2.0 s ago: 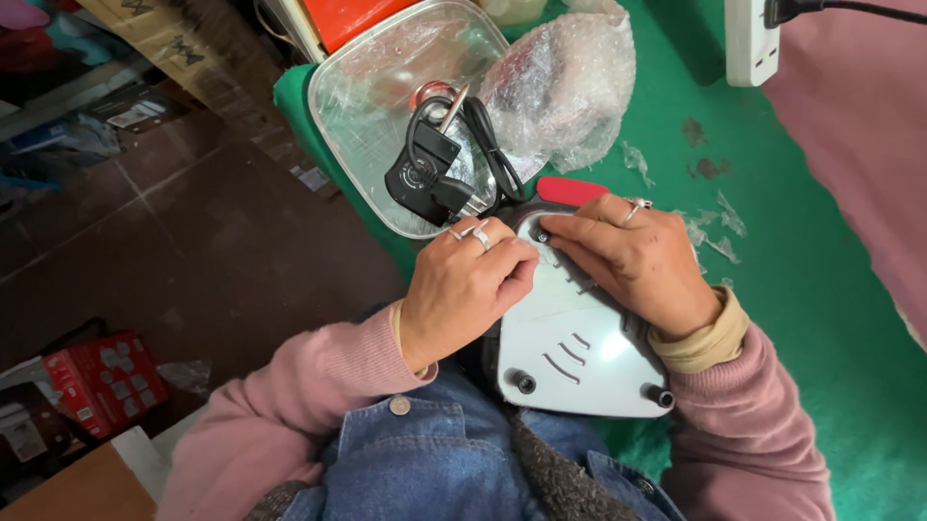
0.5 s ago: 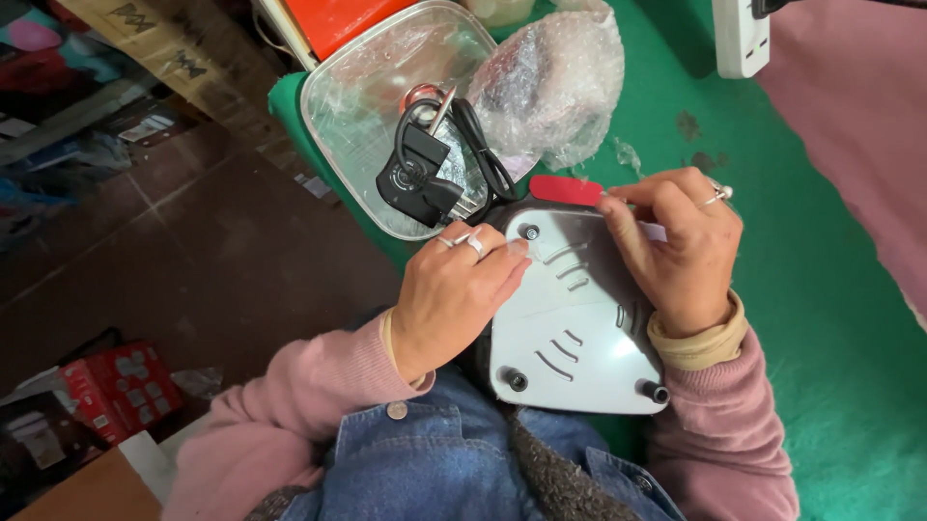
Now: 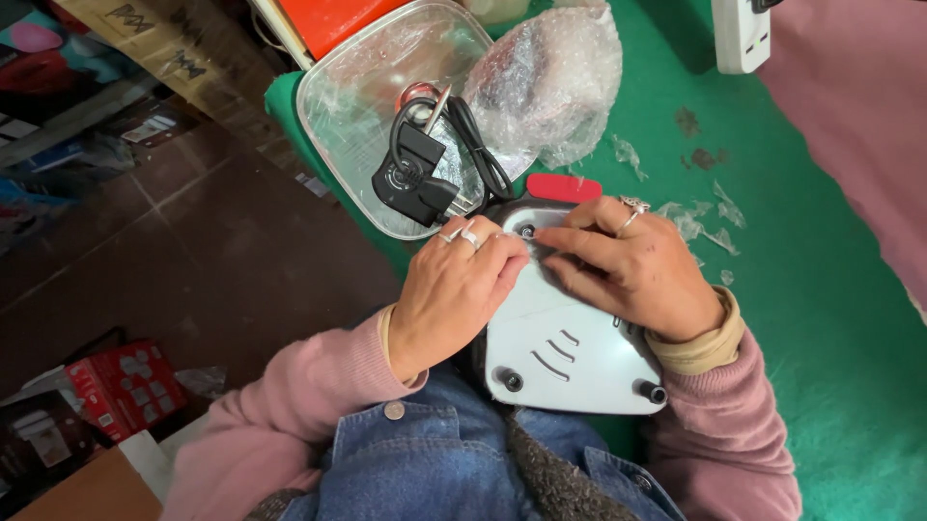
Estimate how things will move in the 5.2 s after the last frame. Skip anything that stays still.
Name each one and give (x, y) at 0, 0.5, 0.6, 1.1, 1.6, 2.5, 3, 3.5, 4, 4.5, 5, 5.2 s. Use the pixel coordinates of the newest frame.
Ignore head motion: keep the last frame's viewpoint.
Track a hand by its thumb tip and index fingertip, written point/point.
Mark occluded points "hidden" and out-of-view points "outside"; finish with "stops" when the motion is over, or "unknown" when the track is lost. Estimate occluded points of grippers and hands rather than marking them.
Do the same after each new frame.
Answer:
left hand: (523, 261)/(513, 254) (511, 270)/(506, 265) (513, 274)/(508, 265) (516, 274)/(506, 268) (516, 278)/(507, 274) (514, 278)/(509, 272) (518, 278)/(508, 274) (519, 282)/(507, 277) (514, 286)/(514, 255) (514, 282)/(517, 273) (514, 278)/(515, 274) (521, 283)/(520, 274)
right hand: (554, 266)/(545, 237) (543, 273)/(548, 247) (538, 273)/(543, 252) (542, 264)/(553, 255) (542, 266)/(553, 250) (538, 281)/(553, 243) (538, 269)/(542, 253) (534, 270)/(543, 267) (539, 289)/(541, 276) (544, 288)/(549, 277) (537, 289)/(535, 258) (543, 289)/(540, 270)

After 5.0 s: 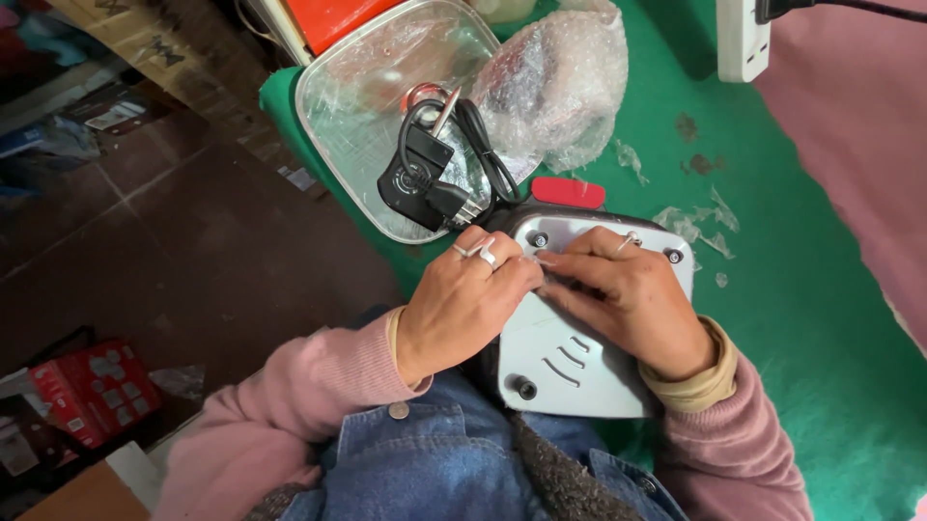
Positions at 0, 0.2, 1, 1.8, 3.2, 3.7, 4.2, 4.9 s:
left hand: (527, 283)/(528, 279) (534, 288)/(533, 279) (520, 307)/(527, 287) (540, 407)/(533, 400) (528, 370)/(541, 331) (541, 349)/(528, 293) (537, 339)/(525, 295) (542, 341)/(527, 296)
right hand: (548, 294)/(548, 262) (554, 294)/(552, 274) (555, 317)/(553, 304) (575, 418)/(581, 411) (776, 189)/(794, 169) (559, 287)/(562, 206) (669, 182)/(656, 139) (577, 235)/(583, 225)

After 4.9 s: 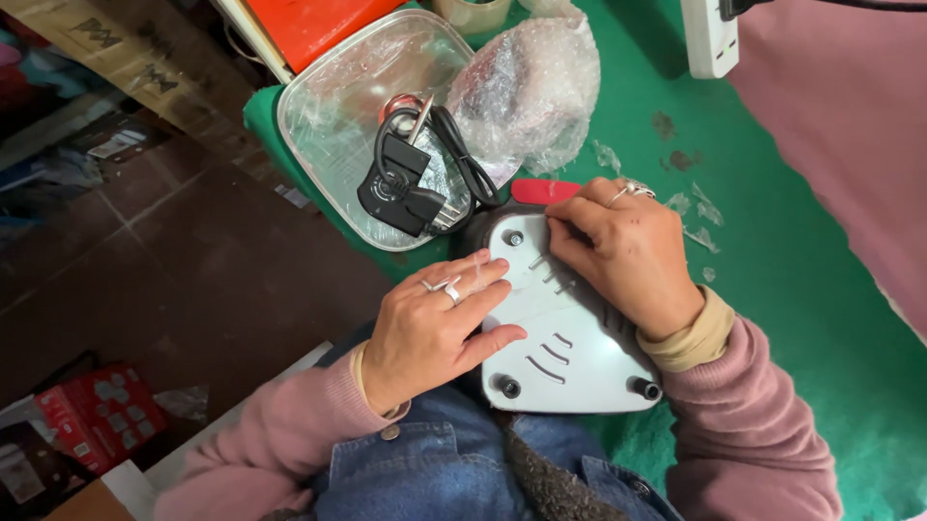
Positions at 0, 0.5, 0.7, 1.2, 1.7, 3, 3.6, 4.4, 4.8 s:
left hand: (520, 332)/(503, 288) (521, 334)/(503, 290) (519, 332)/(502, 291) (519, 331)/(502, 290) (516, 329)/(502, 292) (507, 313)/(503, 291) (508, 314)/(502, 292) (508, 315)/(505, 296) (498, 311)/(501, 297)
right hand: (552, 226)/(556, 216) (557, 223)/(558, 211) (554, 215)/(555, 202) (549, 231)/(555, 224) (550, 222)/(556, 217) (552, 228)/(556, 216) (553, 223)/(560, 212) (554, 205)/(555, 207) (589, 195)/(577, 171)

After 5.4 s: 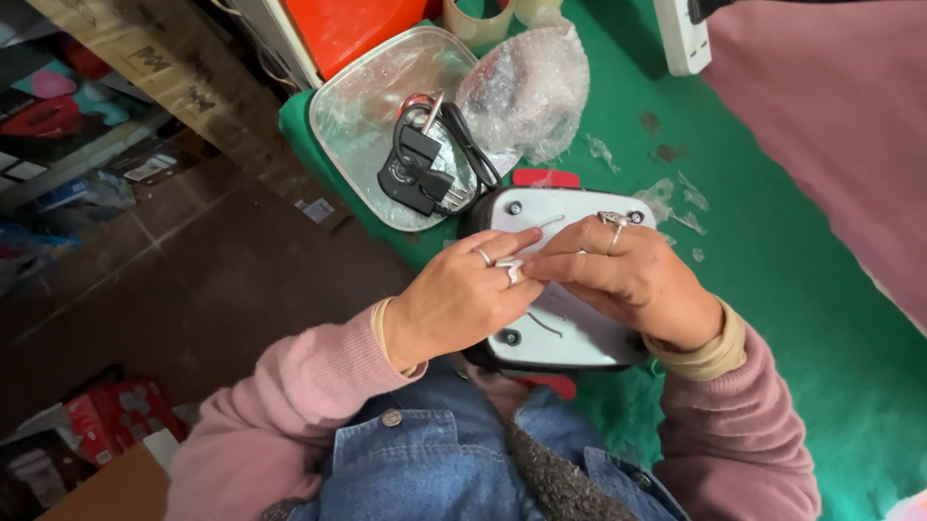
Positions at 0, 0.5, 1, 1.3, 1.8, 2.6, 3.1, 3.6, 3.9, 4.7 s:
black square electric pot with red handles and silver base: (565, 281) (565, 281) (569, 276) (562, 282) (572, 284) (613, 170) (621, 185) (604, 204) (600, 216) (606, 217)
left hand: (523, 295)/(533, 281) (482, 243)/(478, 217) (486, 253)/(466, 214) (478, 268)/(466, 252) (489, 278)/(475, 259) (515, 280)/(480, 233) (528, 302)/(482, 264) (508, 313)/(457, 283) (501, 315)/(453, 285) (568, 319)/(572, 200)
right hand: (562, 284)/(532, 266) (737, 229)/(754, 211) (708, 234)/(751, 202) (636, 276)/(649, 214) (629, 303)/(655, 213) (716, 327)/(777, 196) (640, 289)/(671, 251) (608, 321)/(622, 300) (607, 322)/(614, 317) (590, 301)/(607, 302)

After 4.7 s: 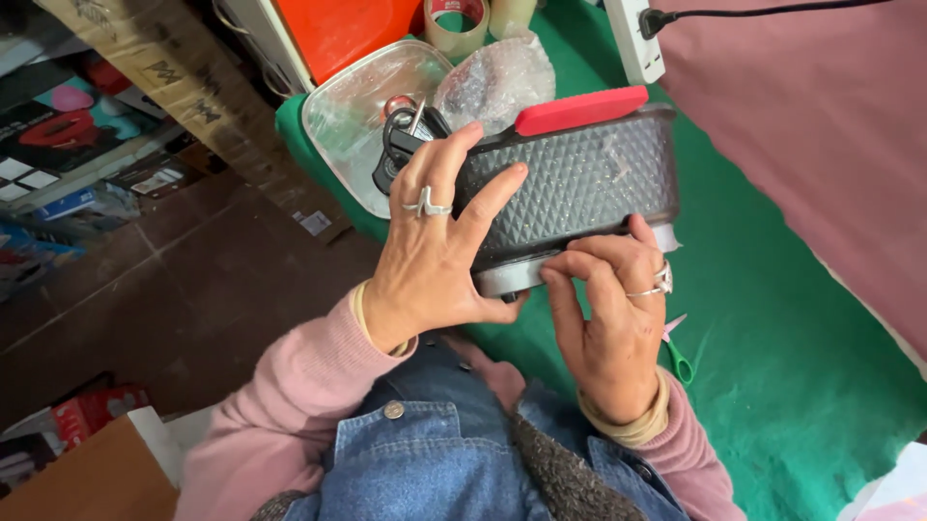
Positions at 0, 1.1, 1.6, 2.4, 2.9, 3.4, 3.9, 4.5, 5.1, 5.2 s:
black square electric pot with red handles and silver base: (561, 197) (549, 196) (559, 205) (574, 217) (567, 205) (562, 200) (556, 191) (534, 158) stops
left hand: (531, 290)/(518, 167) (523, 293)/(504, 180) (529, 297)/(523, 191) (551, 297)/(545, 201) (537, 300)/(533, 195) (530, 291)/(519, 190) (524, 286)/(506, 179) (510, 258)/(473, 144) stops
right hand: (548, 269)/(559, 263) (651, 228)/(654, 218) (550, 302)/(553, 276) (563, 294)/(575, 287) (577, 279)/(588, 272) (592, 282)/(612, 262) (555, 286)/(565, 273) (564, 248)/(579, 233) (541, 253)/(554, 247) (541, 255)/(555, 249)

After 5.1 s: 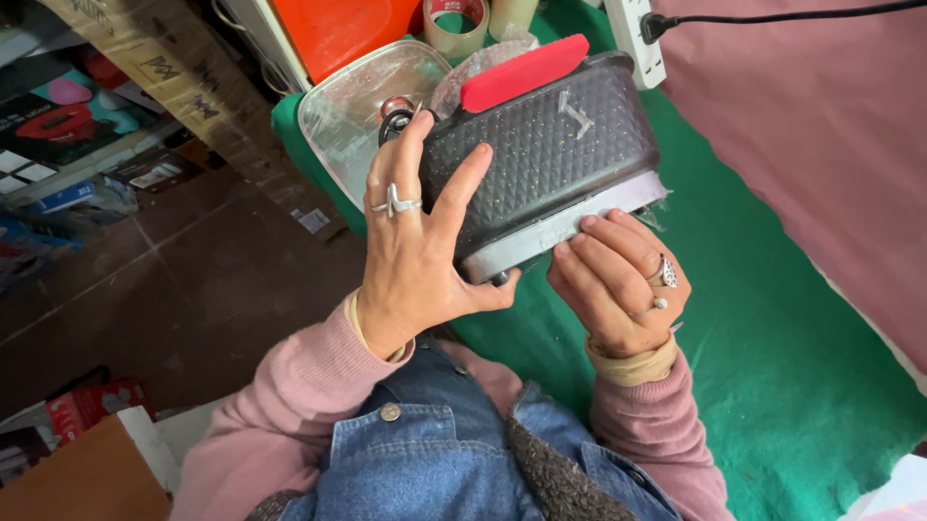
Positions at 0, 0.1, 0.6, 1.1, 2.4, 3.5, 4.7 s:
black square electric pot with red handles and silver base: (542, 161) (544, 162) (548, 167) (547, 169) (550, 165) (558, 195) (554, 183)
left hand: (518, 262)/(481, 148) (518, 262)/(484, 148) (520, 267)/(490, 156) (522, 269)/(489, 156) (526, 271)/(494, 157) (518, 288)/(511, 181) (547, 325)/(506, 185)
right hand: (548, 254)/(561, 248) (547, 256)/(562, 251) (552, 250)/(575, 250) (553, 254)/(560, 247) (582, 235)/(582, 248) (547, 300)/(537, 268) (568, 280)/(600, 228)

